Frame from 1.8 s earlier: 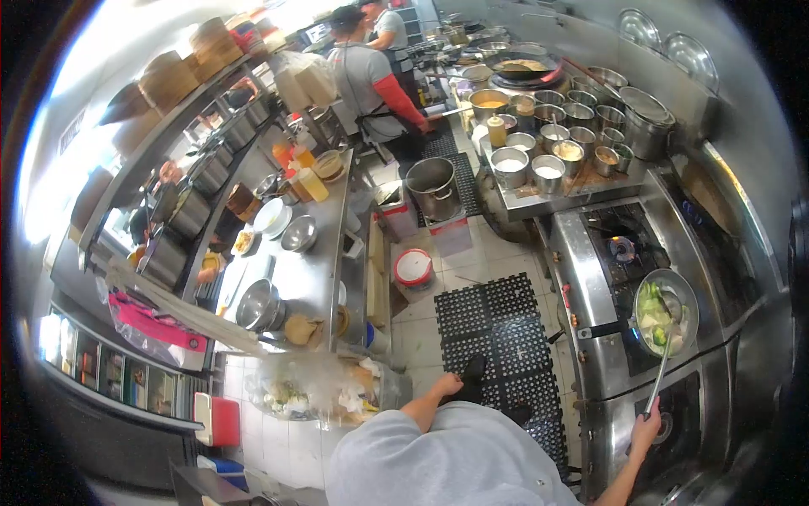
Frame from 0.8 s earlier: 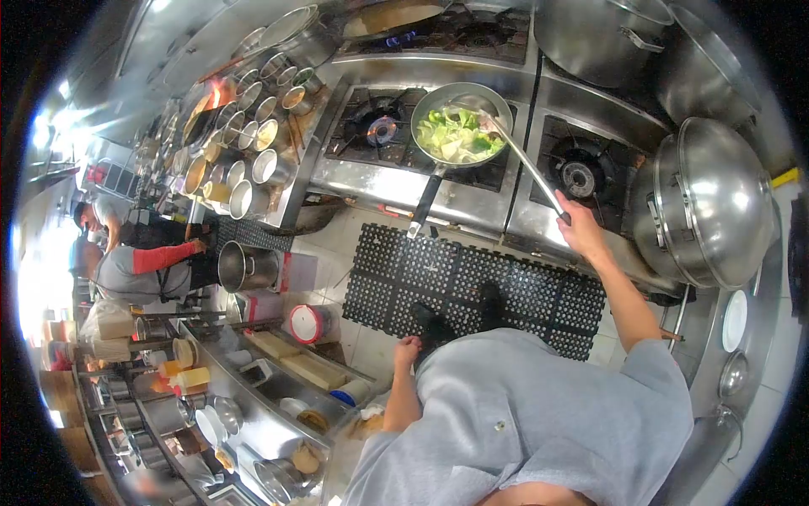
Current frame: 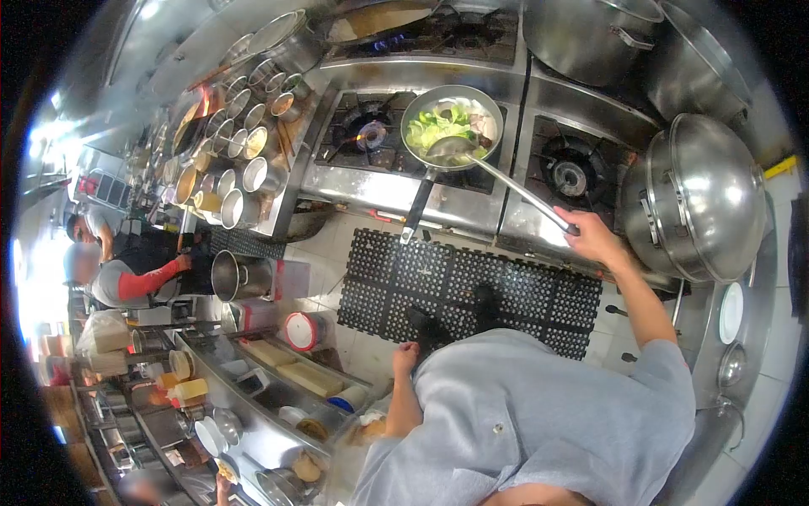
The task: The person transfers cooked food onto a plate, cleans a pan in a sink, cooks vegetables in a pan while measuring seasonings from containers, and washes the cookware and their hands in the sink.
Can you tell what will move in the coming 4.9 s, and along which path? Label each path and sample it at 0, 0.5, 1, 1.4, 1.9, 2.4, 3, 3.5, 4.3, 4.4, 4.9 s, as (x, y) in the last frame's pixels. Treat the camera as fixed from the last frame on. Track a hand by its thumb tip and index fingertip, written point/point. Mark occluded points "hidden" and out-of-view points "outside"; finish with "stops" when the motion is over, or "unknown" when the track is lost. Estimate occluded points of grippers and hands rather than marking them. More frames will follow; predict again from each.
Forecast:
long steel ladle: (499, 176) (510, 177) (499, 147) (487, 154) (496, 164) (499, 140) (496, 157) (457, 183) (420, 201) (394, 195) (258, 319)
left hand: (415, 343)/(417, 345) (415, 340)/(418, 341) (414, 336)/(416, 337) (413, 330)/(416, 331) (415, 322)/(417, 324) (413, 332)/(415, 333) (411, 326)/(414, 327) (386, 329)/(390, 329) (344, 341)/(348, 343) (344, 347)/(348, 348) (292, 327)/(282, 314)
right hand: (571, 237)/(558, 205) (591, 238)/(578, 205) (556, 209)/(546, 179) (559, 199)/(536, 176) (550, 236)/(546, 205) (529, 200)/(528, 172) (541, 228)/(541, 199) (509, 265)/(507, 232) (422, 261)/(435, 236) (409, 276)/(418, 250) (268, 328)/(271, 336)

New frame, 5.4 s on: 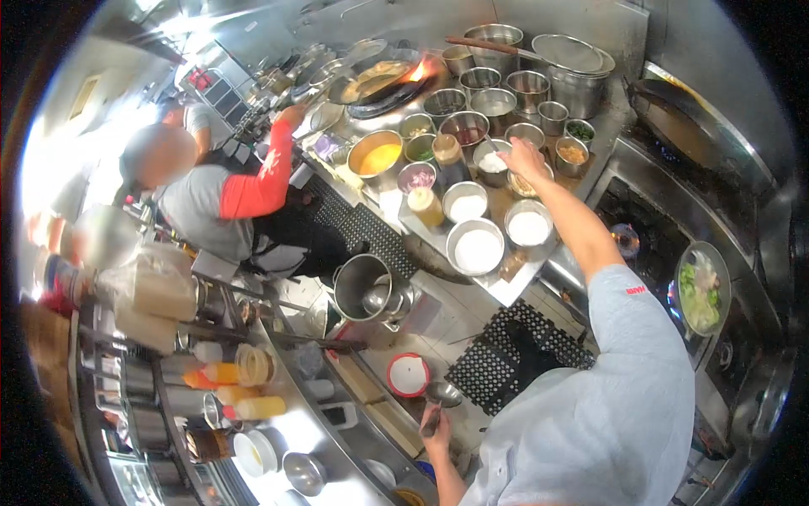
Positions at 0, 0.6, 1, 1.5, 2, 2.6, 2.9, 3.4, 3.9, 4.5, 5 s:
long steel ladle: (437, 407) (417, 349) (398, 352) (403, 387) (402, 392) (399, 387) (402, 384) (407, 384) (410, 372) (415, 380) (422, 383)
small metal spoon: (496, 148) (571, 160) (598, 139) (565, 148) (549, 137) (531, 130) (518, 142) (547, 179) (571, 207) (560, 193) (542, 146)
left hand: (443, 412)/(441, 407) (401, 363)/(401, 363) (384, 366)/(383, 365) (389, 393)/(389, 394) (392, 395)/(394, 395) (391, 389)/(392, 389) (393, 388)/(395, 388) (398, 386)/(400, 386) (403, 373)/(404, 375) (410, 380)/(411, 381) (413, 384)/(415, 385)
right hand: (502, 152)/(512, 146) (587, 188)/(580, 185) (606, 151)/(600, 154) (567, 156)/(571, 162) (550, 151)/(557, 153) (543, 133)/(543, 137) (537, 153)/(530, 155) (583, 194)/(579, 194) (578, 223)/(573, 206) (574, 218)/(569, 200) (544, 173)/(550, 178)

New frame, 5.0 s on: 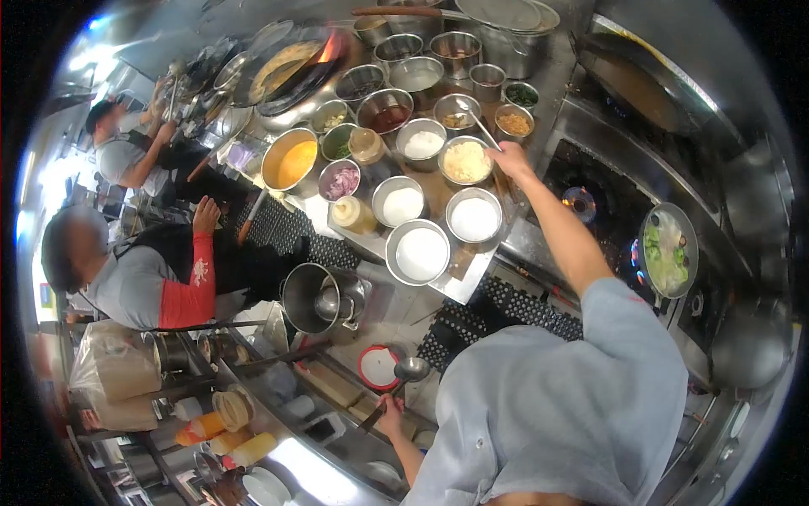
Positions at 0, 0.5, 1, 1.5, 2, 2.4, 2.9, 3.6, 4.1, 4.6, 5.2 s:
long steel ladle: (394, 391) (399, 389) (392, 378) (389, 383) (350, 390) (320, 398) (307, 364) (328, 344) (334, 340) (346, 337) (333, 376)
small metal spoon: (482, 128) (498, 118) (489, 121) (513, 144) (518, 207) (501, 218) (521, 213) (517, 212) (521, 213) (517, 202) (415, 191)
left hand: (386, 394)/(389, 394) (390, 392)/(392, 392) (386, 382)/(389, 383) (382, 388)/(385, 388) (347, 396)/(345, 394) (299, 430)/(299, 422) (276, 434)/(275, 418) (294, 409)/(292, 395) (301, 402)/(297, 386) (319, 381)/(320, 366) (318, 438)/(315, 424)
right hand: (485, 153)/(492, 156) (488, 151)/(493, 157) (494, 144)/(501, 149) (535, 174)/(533, 163) (541, 203)/(534, 206) (516, 204)/(512, 209) (544, 203)/(534, 207) (540, 198)/(533, 203) (546, 201)/(536, 205) (538, 192)/(527, 197) (421, 178)/(423, 177)

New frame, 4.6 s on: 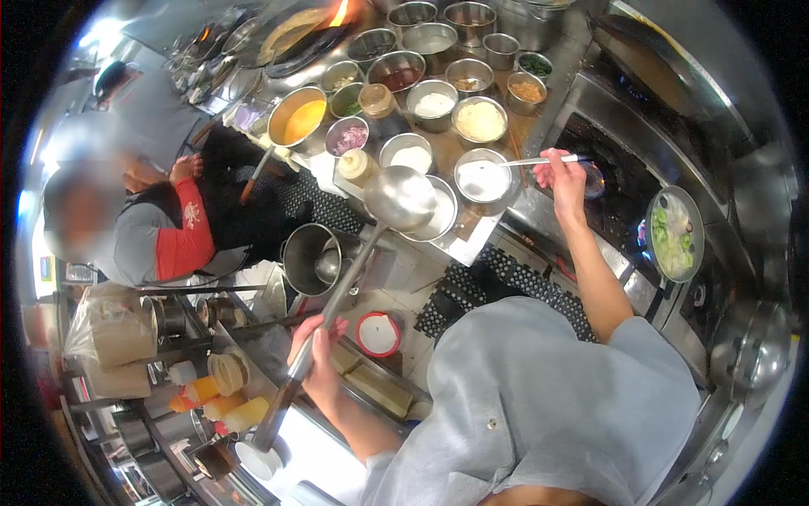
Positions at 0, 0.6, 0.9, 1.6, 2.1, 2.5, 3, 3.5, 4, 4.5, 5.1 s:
long steel ladle: (346, 283) (331, 328) (323, 343) (332, 314) (355, 271) (367, 250) (368, 243) (370, 235) (372, 232) (370, 228) (379, 205)
small metal spoon: (528, 161) (424, 145) (416, 149) (440, 139) (451, 125) (496, 112) (503, 112) (522, 112) (500, 109) (505, 111) (501, 97)
left hand: (316, 330)/(318, 315) (311, 395)/(309, 381) (312, 404)/(309, 391) (314, 375)/(311, 361) (335, 313)/(336, 302) (337, 307)/(338, 294) unknown
right hand: (549, 151)/(539, 156) (431, 131)/(434, 132) (425, 130)/(425, 135) (464, 119)/(457, 125) (481, 107)/(474, 112) (507, 99)/(506, 102) (519, 100)/(515, 106) (541, 103)/(534, 107) (515, 96)/(513, 101) (524, 101)/(518, 107) (533, 85)/(523, 90)

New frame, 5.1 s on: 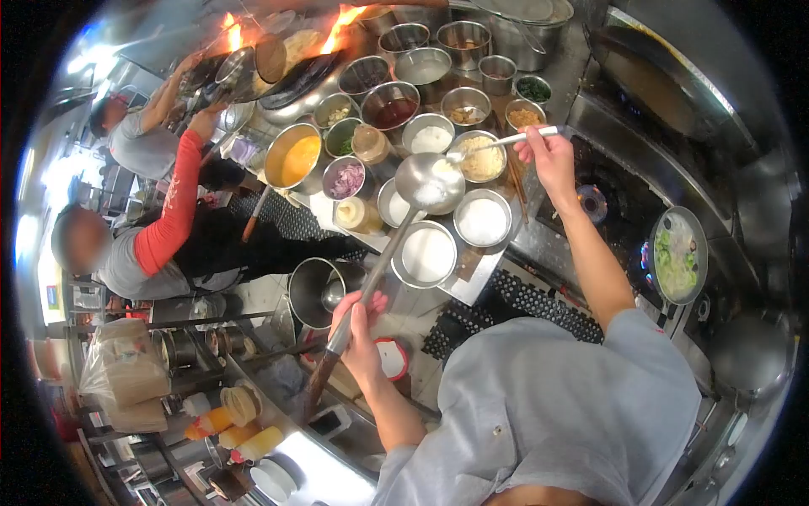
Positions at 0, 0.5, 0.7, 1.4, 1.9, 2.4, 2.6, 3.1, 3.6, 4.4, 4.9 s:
long steel ladle: (377, 271) (368, 279) (369, 278) (393, 333) (584, 336) (699, 321) (708, 308) (723, 339) (721, 302) (728, 333) (721, 327)
small metal spoon: (498, 142) (501, 147) (506, 145) (446, 145) hidden hidden hidden hidden hidden hidden hidden
chopped mixed vegetables: (676, 259) (676, 259) (676, 259) (676, 259) (676, 259) (675, 263) (670, 253) (687, 276) (676, 260) (696, 289) (697, 283)
left hand: (355, 308)/(358, 296) (346, 324)/(345, 310) (348, 319)/(349, 305) (390, 376)/(386, 363) (573, 366)/(574, 351) (519, 432)/(515, 428) (521, 434)/(518, 431) (574, 438)/(571, 435) (569, 443)/(566, 441) (575, 450)/(572, 448) (572, 441)/(569, 439)
right hand: (533, 128)/(522, 132) (519, 135)/(515, 140) (529, 133)/(522, 139) (456, 122)/(452, 116) (584, 424)/(578, 410) (689, 386)/(701, 367) (697, 365)/(708, 347) (726, 367)/(725, 367) (718, 350)/(726, 334) (730, 380)/(735, 362) (722, 372)/(728, 354)

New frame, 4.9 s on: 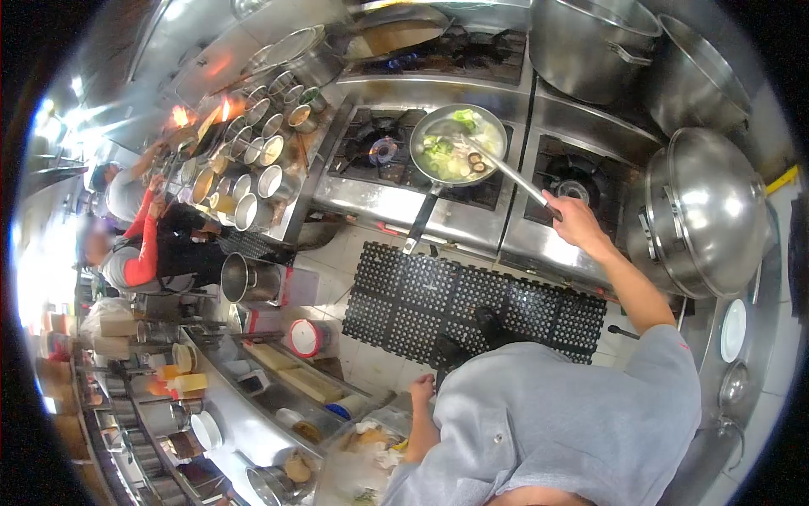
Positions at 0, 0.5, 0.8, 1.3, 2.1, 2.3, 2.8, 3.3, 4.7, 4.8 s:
long steel ladle: (503, 167) (497, 171) (513, 174) (497, 172) (517, 188) (512, 198) (520, 205) stops
blue sponge: hidden hidden hidden hidden hidden hidden outside outside outside (656, 499)
left hand: (431, 375)/(432, 374) (431, 378)/(433, 378) (430, 376)/(432, 377) (432, 375)/(433, 375) (411, 389)/(412, 388) (401, 396)/(404, 397) (450, 366)/(449, 368) (654, 383)/(649, 375) (693, 447)/(696, 437) (683, 446)/(691, 434)
right hand: (557, 222)/(543, 193) (527, 221)/(524, 209) (543, 203)/(546, 204) (551, 223)/(538, 196) (499, 246)/(518, 224) (504, 249)/(519, 234) (660, 414)/(662, 406) (723, 442)/(717, 439) outside (645, 504)/(656, 498)

